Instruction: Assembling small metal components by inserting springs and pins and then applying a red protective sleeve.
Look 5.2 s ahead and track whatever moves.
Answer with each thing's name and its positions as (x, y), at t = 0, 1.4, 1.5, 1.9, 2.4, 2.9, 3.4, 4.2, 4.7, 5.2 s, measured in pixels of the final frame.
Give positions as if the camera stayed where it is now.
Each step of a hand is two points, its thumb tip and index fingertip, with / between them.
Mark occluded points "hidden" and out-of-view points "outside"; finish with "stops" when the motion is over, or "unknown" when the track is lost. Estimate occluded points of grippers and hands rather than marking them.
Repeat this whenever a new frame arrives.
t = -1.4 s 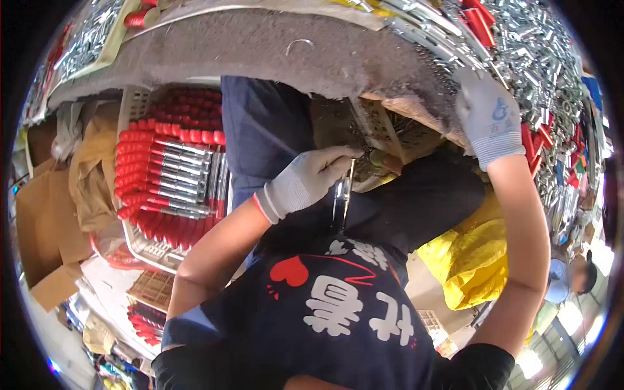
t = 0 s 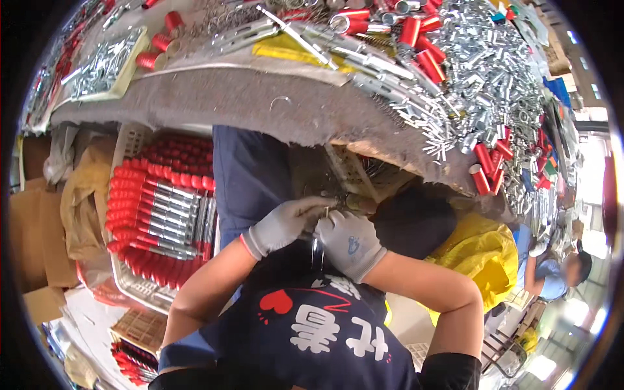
chrome tool barrel: (320, 244) (320, 218) (306, 216) (313, 217) (317, 225) (323, 217) (300, 225) (340, 232) (340, 220) (320, 201)
red metal sleeve: hidden (413, 116) (413, 116) (413, 116) (413, 116) (413, 116) (413, 116) (386, 218) (379, 207) (343, 174)
slotted steel plunger rod: (385, 93) (385, 93) (381, 87) (386, 85) (458, 147) (349, 216) (354, 106) stops
left hand: (324, 212)/(333, 204) (316, 209)/(329, 209) (302, 204)/(318, 201) (321, 233)/(322, 220) (328, 241)/(319, 233) (333, 240)/(330, 221) (299, 226)/(311, 223) (344, 243)/(340, 240) (346, 241)/(362, 187) (350, 215)/(341, 197)
right hand: (324, 234)/(328, 229) (407, 109)/(431, 73) (389, 104)/(399, 80) (388, 94)/(397, 85) (442, 146)/(432, 132) (348, 233)/(331, 215) (385, 114)/(399, 82) (380, 234)/(386, 207) (374, 209)/(384, 190) (397, 108)/(400, 95)

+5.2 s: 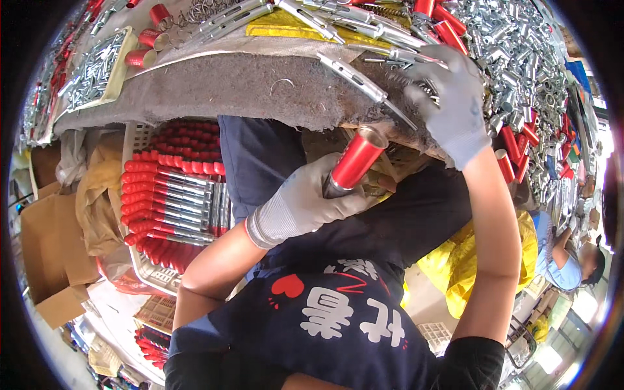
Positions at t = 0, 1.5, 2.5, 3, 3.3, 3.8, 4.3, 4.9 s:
chrome tool barrel: (333, 189) (354, 233) (329, 256) (298, 272) (300, 293) (283, 255) (271, 181) (289, 205)
red metal sleeve: (358, 159) (354, 219) (361, 252) (338, 275) (338, 297) (329, 259) (350, 217) (347, 219)
steel coil spring: (402, 82) (388, 219) (406, 255) hidden hidden hidden hidden hidden
red plastic pistol grip: hidden hidden (399, 272) (433, 256) (463, 294) (397, 277) (399, 252) (401, 236)
left hand: (366, 205)/(356, 185) (375, 235)/(370, 226) (351, 266)/(360, 232) (320, 309)/(309, 283) (314, 336)/(311, 314) (291, 248)/(295, 233) (311, 202)/(318, 188) (325, 225)/(330, 213)
right hand: (416, 86)/(418, 72) (476, 231)/(473, 224) (387, 277)/(395, 248) (409, 282)/(393, 285) (397, 305)/(385, 320) (376, 281)/(377, 254) (394, 256)/(374, 237) (396, 253)/(391, 222)

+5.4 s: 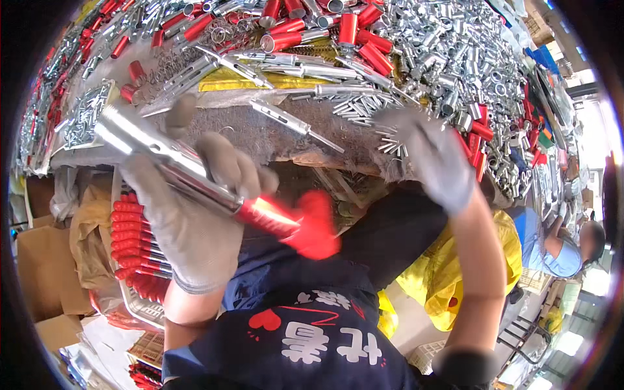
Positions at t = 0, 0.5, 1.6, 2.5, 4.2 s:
chrome tool barrel: (171, 161) (316, 201) (303, 239) (293, 278) (316, 202)
red metal sleeve: (265, 215) hidden hidden hidden (343, 221)
red plastic pistol grip: (314, 230) hidden (218, 250) (196, 270) (370, 256)
steel nozzle cap: hidden (423, 96) (333, 221) (326, 274) (299, 189)
left hand: (130, 160)/(217, 103) (304, 219)/(329, 198) (293, 258)/(306, 220) (298, 288)/(315, 256) (289, 167)/(301, 175)
right hand: (405, 150)/(386, 129) (429, 98)/(419, 81) (433, 144)/(442, 138) (337, 283)/(339, 256) (370, 246)/(361, 239)

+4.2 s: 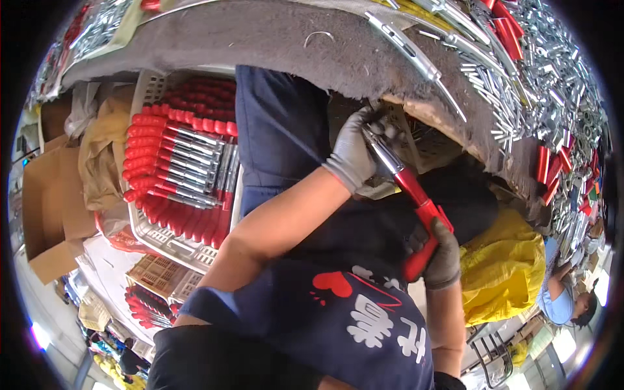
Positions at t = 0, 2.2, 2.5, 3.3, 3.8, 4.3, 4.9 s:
chrome tool barrel: (386, 157) (197, 200) (197, 196) hidden hidden hidden hidden
red metal sleeve: (410, 187) (147, 198) (166, 193) hidden hidden hidden hidden
slotted steel plunger rod: (419, 60) hidden hidden (438, 51) (484, 49) (501, 150) hidden
red plastic pistol grip: (430, 237) (127, 196) (144, 187) (134, 200) stops
steel nozzle cap: (370, 136) (226, 204) (216, 202) hidden hidden hidden hidden
slotted steel inner tube: hidden hidden hidden hidden hidden outside (353, 157)
left hand: (362, 106)/(374, 120) (144, 194)/(151, 191) (163, 191)/(149, 201) unknown
right hand: (431, 226)/(422, 213) (302, 195)/(293, 150) (361, 163)/(346, 141) (449, 84)/(458, 73) (477, 88)/(477, 72) (494, 166)/(479, 149) (419, 55)/(433, 31)

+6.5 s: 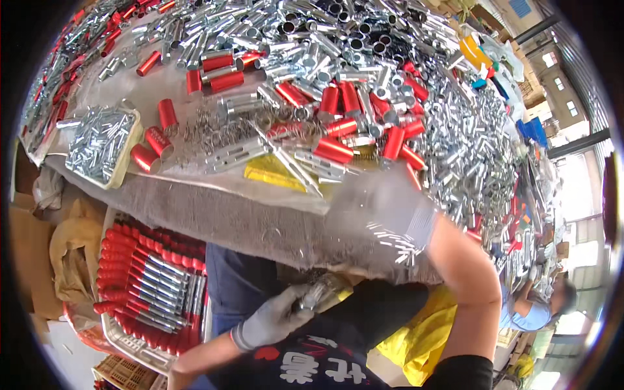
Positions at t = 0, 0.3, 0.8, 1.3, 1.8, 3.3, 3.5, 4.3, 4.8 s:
slotted steel inner tube: (312, 297) (303, 299) (308, 310) (317, 318) (311, 334) hidden hidden hidden hidden
chrome tool barrel: hidden hidden (468, 208) (383, 296) (336, 305) (292, 324) (295, 315) (321, 326) (301, 312)
red metal sleeve: hidden hidden hidden hidden hidden hidden hidden (355, 291) (373, 307)
left hand: (315, 313)/(314, 291) (304, 317)/(309, 305) (306, 332)/(311, 314) (313, 338)/(317, 327) (313, 348)/(305, 338) (299, 326)/(301, 288) (297, 316)/(290, 279) (316, 330)/(326, 320) (293, 321)/(304, 315)
right hand: (347, 199)/(346, 177) (391, 55)/(392, 43) (453, 225)/(452, 190) (392, 291)/(379, 268) (332, 305)/(337, 283) (307, 325)/(312, 319) (368, 192)/(360, 178) (357, 293)/(361, 284) (374, 307)/(387, 281)

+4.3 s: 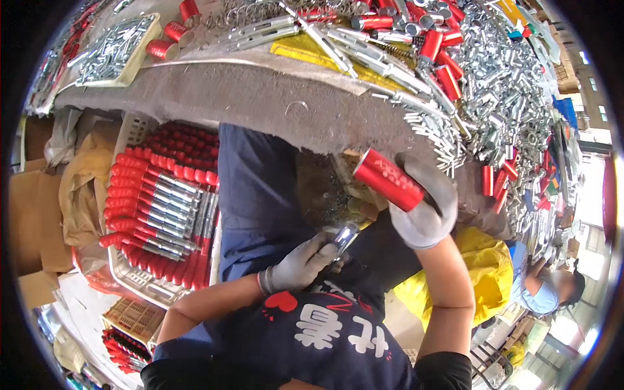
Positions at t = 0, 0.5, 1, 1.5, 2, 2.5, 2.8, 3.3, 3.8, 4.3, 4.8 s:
chrome tool barrel: (340, 244) (319, 222) (306, 226) (318, 226) (318, 225) (318, 236) (325, 257) (324, 230) (306, 210) (336, 227) (346, 252)
red metal sleeve: (388, 179) (407, 208) (386, 113) (386, 113) (386, 113) (406, 137) (311, 220) (359, 231) (314, 157) (363, 224) (356, 241)
slotted steel plunger rod: hidden hidden hidden (355, 189) (339, 133) (337, 78) stops
steel coil spring: hidden hidden hidden hidden hidden hidden hidden hidden (391, 50) (411, 224) (353, 236)
left hand: (335, 247)/(346, 238) (310, 230)/(322, 229) (297, 223)/(315, 225) (324, 243)/(320, 236) (316, 236)/(319, 236) (313, 243)/(319, 246) (325, 257)/(333, 255) (338, 248)/(338, 204) (331, 191)/(334, 174) (356, 240)/(350, 218) (364, 258)/(364, 246)
right hand: (388, 190)/(395, 172) (408, 209)/(422, 183) (424, 108)/(424, 93) (381, 220)/(376, 198) (364, 170)/(362, 128) (396, 150)/(410, 116) (316, 225)/(309, 205) (354, 247)/(361, 217) (409, 54)/(407, 48) (424, 229)/(430, 219) (478, 272)/(466, 273)

